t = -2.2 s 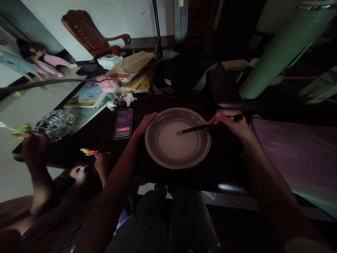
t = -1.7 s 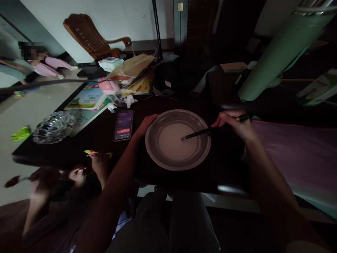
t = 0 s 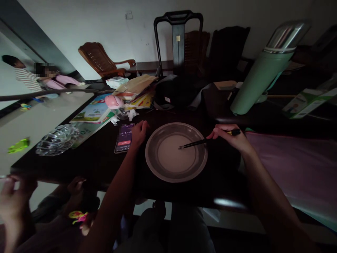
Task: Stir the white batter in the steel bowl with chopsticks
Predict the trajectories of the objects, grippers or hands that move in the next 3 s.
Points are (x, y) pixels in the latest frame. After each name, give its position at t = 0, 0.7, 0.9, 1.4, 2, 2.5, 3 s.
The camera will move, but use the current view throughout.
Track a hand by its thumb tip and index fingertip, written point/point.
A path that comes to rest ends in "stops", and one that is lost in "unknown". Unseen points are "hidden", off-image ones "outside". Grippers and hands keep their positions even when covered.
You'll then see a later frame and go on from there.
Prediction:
pair of black chopsticks: (209, 140) (197, 146) (206, 137) (204, 139) (212, 144) (214, 145) (210, 145)
right hand: (212, 130)/(215, 140) (204, 137)/(206, 146) (208, 130)/(208, 138) (208, 131)/(209, 140) (212, 131)/(215, 142) (214, 131)/(217, 143) (210, 133)/(213, 144)

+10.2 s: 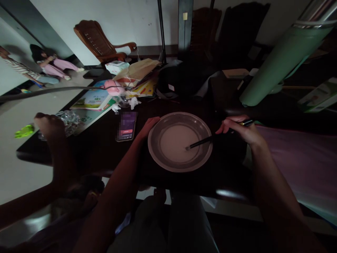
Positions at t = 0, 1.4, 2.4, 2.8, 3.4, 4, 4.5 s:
pair of black chopsticks: (219, 135) (203, 137) (213, 130) (211, 130) (214, 136) (204, 132) (213, 129)
left hand: (160, 118)/(158, 125) (160, 118)/(158, 125) (160, 117)/(166, 115) (161, 117)/(161, 108) (161, 117)/(164, 111) (161, 117)/(163, 110) (160, 118)/(167, 115)
right hand: (218, 121)/(221, 133) (209, 129)/(211, 138) (216, 121)/(217, 131) (214, 122)/(215, 131) (216, 125)/(218, 135) (210, 126)/(211, 133) (216, 121)/(216, 130)

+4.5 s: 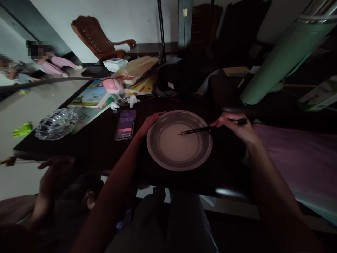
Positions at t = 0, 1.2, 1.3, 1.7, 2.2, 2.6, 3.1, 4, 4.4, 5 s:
pair of black chopsticks: (213, 128) (203, 133) (213, 129) (209, 130) (217, 131) (217, 131) (215, 135) (205, 137) (207, 137) (214, 128)
right hand: (216, 120)/(217, 129) (209, 127)/(210, 134) (216, 120)/(217, 130) (212, 123)/(213, 131) (217, 120)/(220, 130) (217, 120)/(220, 130) (216, 123)/(219, 134) (210, 128)/(213, 136) (211, 127)/(214, 136) (216, 120)/(218, 129)

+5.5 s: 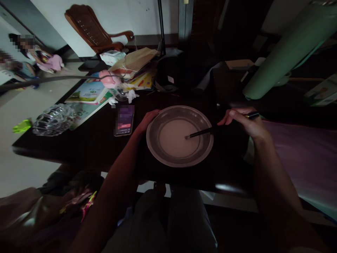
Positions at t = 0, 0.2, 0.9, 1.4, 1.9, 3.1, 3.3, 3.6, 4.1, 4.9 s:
pair of black chopsticks: (222, 126) (202, 130) (218, 129) (207, 123) (207, 122) (203, 124) (221, 122) (214, 119) (222, 123) (218, 123)
left hand: (158, 110)/(165, 115) (159, 111)/(164, 115) (159, 110)/(164, 115) (159, 110)/(164, 115) (158, 111)/(164, 115) (158, 111)/(164, 116) (159, 111)/(165, 115) (158, 110)/(165, 115) (158, 111)/(164, 116) (152, 105)/(155, 111)
right hand: (225, 112)/(224, 125) (208, 127)/(209, 130) (231, 116)/(225, 112) (217, 109)/(217, 109) (218, 109)/(212, 106) (211, 115)/(207, 112) (225, 107)/(220, 106) (221, 109)/(217, 107) (226, 106)/(221, 105) (222, 109)/(217, 109)

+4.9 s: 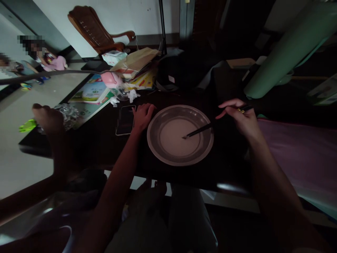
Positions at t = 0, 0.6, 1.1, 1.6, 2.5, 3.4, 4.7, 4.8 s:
pair of black chopsticks: (218, 122) (205, 127) (211, 121) (220, 121) (210, 128) (203, 125) (213, 120) (213, 126)
left hand: (153, 105)/(156, 110) (156, 106)/(160, 115) (158, 109)/(159, 118) (159, 109)/(159, 118) (157, 110)/(159, 117) (157, 109)/(158, 117) (158, 110)/(163, 108) (158, 110)/(163, 108)
right hand: (222, 108)/(217, 108) (214, 113)/(209, 113) (220, 109)/(215, 108) (225, 106)/(220, 107) (217, 111)/(212, 112) (213, 114)/(208, 114) (219, 109)/(214, 110) (219, 111)/(213, 113)

